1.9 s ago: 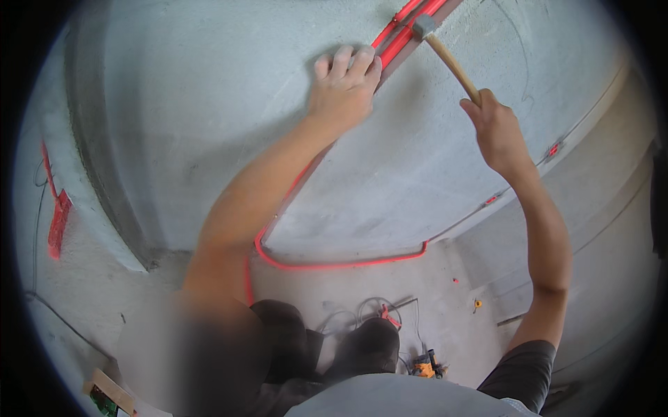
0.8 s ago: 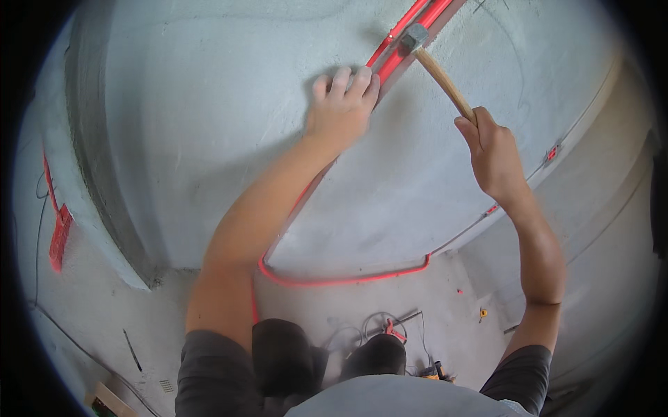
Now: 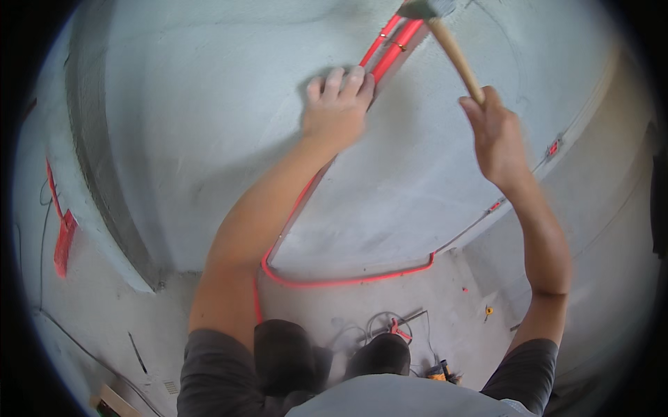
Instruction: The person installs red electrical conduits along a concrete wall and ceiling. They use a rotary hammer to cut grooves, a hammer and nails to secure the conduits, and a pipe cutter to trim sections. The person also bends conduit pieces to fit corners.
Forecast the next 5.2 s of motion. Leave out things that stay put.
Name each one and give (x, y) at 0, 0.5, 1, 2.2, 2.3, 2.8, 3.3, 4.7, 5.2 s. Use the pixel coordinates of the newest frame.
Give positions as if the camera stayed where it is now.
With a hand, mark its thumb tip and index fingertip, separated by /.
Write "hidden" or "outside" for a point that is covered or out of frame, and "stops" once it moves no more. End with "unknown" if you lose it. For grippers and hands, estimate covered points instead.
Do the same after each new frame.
wooden-handled hammer: (452, 50) (437, 206) (403, 400) (402, 375) (395, 366) stops
single red conduit pipe: hidden hidden (407, 411) (407, 411) (407, 411) (429, 388) (507, 330) hidden hidden
left hand: (362, 96)/(368, 82) (355, 104)/(358, 88) (275, 269)/(270, 272) (290, 323)/(280, 322) (279, 321)/(271, 322) (274, 312)/(267, 315) (267, 326)/(256, 330) (545, 366)/(537, 363) (551, 374)/(547, 372)
right hand: (459, 101)/(477, 115) (451, 234)/(465, 235) (384, 409)/(386, 415) (377, 380)/(385, 381) (380, 387)/(397, 386) (461, 369)/(454, 377) (548, 303)/(540, 315) unknown

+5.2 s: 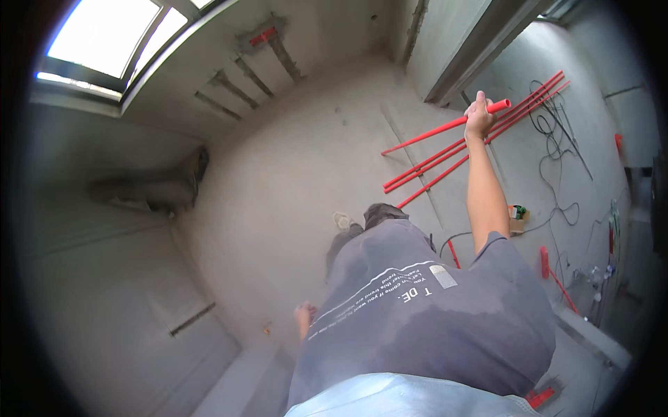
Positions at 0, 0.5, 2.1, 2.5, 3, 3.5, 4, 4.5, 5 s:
single red conduit pipe: (451, 125) (416, 109) (251, 30) (255, 40) (256, 51) (298, 58) (310, 65) (314, 137) (324, 167)
left hand: (307, 300)/(308, 301) (240, 212)/(241, 214) (264, 32)/(263, 37) (270, 42)/(271, 41) (268, 62)/(266, 63) (301, 75)/(299, 76) (313, 83)/(311, 82) (316, 153)/(322, 147) (293, 107)/(293, 100)
right hand: (479, 91)/(476, 106) (419, 91)/(414, 102) (298, 233)/(303, 239) (301, 233)/(300, 238) (326, 230)/(325, 233) (333, 237)/(329, 238) (283, 251)/(277, 252) (325, 222)/(334, 220) (392, 288)/(380, 278)

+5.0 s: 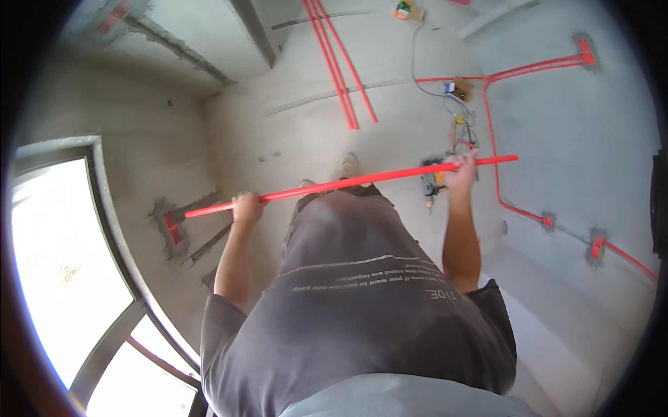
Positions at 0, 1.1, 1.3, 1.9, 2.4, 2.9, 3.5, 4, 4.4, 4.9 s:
single red conduit pipe: (353, 181) (352, 117) (343, 111) (341, 113) (269, 92) (277, 104) (320, 115) (326, 119) (328, 105) (347, 100)
bundle of three long red conduits: (329, 44) (329, 44) (329, 44) (329, 44) (329, 44) (343, 58) (371, 39) (383, 43) (369, 44) (371, 56)
left hand: (266, 201)/(258, 201) (240, 150)/(239, 147) (247, 138)/(247, 136) (299, 133)/(291, 134) (247, 155)/(243, 161) (245, 172)/(242, 177) (265, 147)/(260, 149) (279, 136)/(274, 137) (295, 116)/(292, 115) (302, 108)/(295, 109)
right hand: (475, 150)/(464, 158) (391, 103)/(389, 106) (377, 100)/(375, 103) (346, 107)/(346, 107) (344, 117)/(359, 103) (356, 111)/(360, 102) (410, 86)/(416, 84) (420, 89)/(423, 86) (410, 93)/(410, 89) (393, 94)/(400, 89)

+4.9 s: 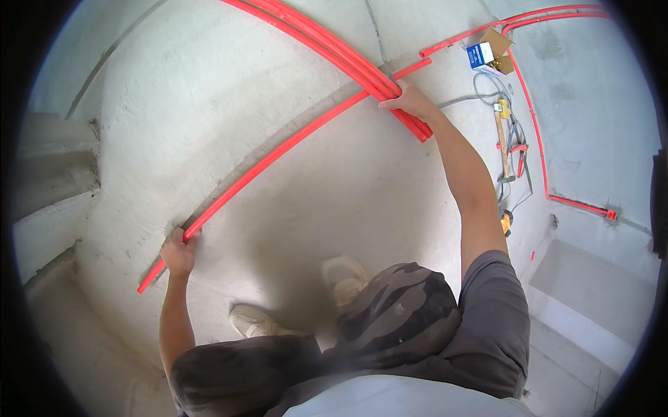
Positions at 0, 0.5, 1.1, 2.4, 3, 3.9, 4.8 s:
single red conduit pipe: (277, 154) (260, 169) (238, 193) (132, 289) (128, 275) outside outside
bundle of three long red conduits: (292, 23) (325, 35) outside (282, 12) stops
long bending spring with blue pull wire: (523, 158) (523, 158) (523, 158) (523, 158) (523, 158) (515, 150) (532, 145)
left hand: (195, 233)/(183, 242) (206, 225)/(198, 220) (211, 233)/(200, 230) (72, 320)/(90, 322) (46, 299)/(65, 305) unknown
right hand: (381, 102)/(389, 82) (399, 69)/(392, 74) (386, 77)/(399, 68) (427, 249)/(439, 234) (504, 175)/(510, 174) (510, 157)/(509, 158) unknown

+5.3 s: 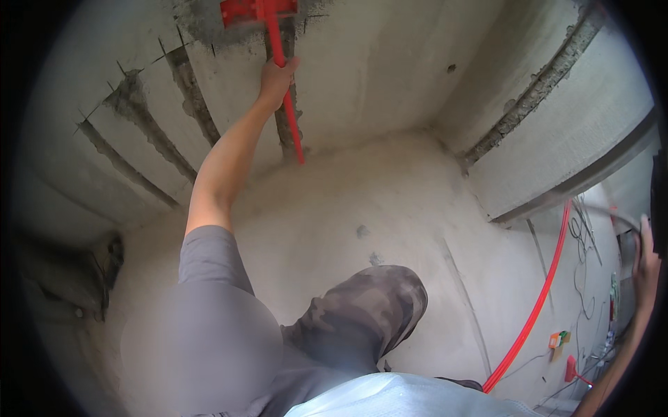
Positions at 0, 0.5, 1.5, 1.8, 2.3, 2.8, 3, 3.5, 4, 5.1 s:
single red conduit pipe: (278, 52) (287, 25) (275, 7) (272, 7) (464, 76) (507, 254) (491, 256) (475, 266) (525, 300) (498, 305)
long bending spring with blue pull wire: (621, 217) (548, 27) (490, 284) (496, 303) (528, 311) (534, 326) (541, 339) (538, 364) (533, 326) (519, 317)
left hand: (297, 57)/(289, 67) (297, 12)/(293, 13) outside outside/(285, 0) (466, 82)/(458, 80) (491, 266)/(500, 246) (482, 256)/(479, 242) (461, 248)/(457, 239) (518, 309)/(524, 297) (485, 286)/(485, 280)
right hand: (642, 237)/(648, 223) (581, 45)/(579, 35) (486, 292)/(494, 290) (494, 314)/(501, 311) (528, 322)/(533, 314) (538, 343)/(546, 336) (541, 352)/(547, 343) (540, 378)/(544, 375) (523, 336)/(529, 325) (538, 380)/(537, 379)

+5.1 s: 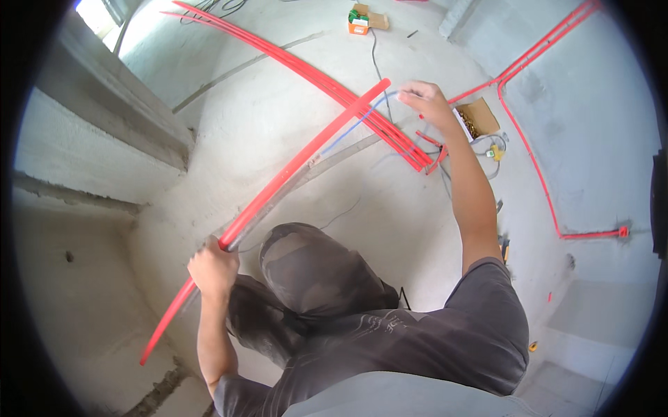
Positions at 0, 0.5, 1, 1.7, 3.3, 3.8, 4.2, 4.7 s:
single red conduit pipe: (256, 206) (255, 196) (218, 240) (240, 175) (255, 253) (254, 256) (257, 253) (252, 260)
long bending spring with blue pull wire: (245, 231) (243, 229) (239, 232) (313, 131) (337, 98) (336, 113) (323, 121) (322, 128)
left hand: (225, 248)/(218, 252) (231, 244)/(219, 252) (225, 239)/(223, 240) (229, 238)/(213, 251) (231, 321)/(226, 325) (228, 318)/(222, 324) (233, 319)/(229, 325) (231, 321)/(227, 328)
right hand: (400, 98)/(398, 97) (385, 84)/(376, 82) (403, 80)/(407, 90) (319, 113)/(305, 112) (367, 62)/(347, 69) (372, 63)/(341, 66) (348, 82)/(337, 103) (347, 125)/(350, 137)

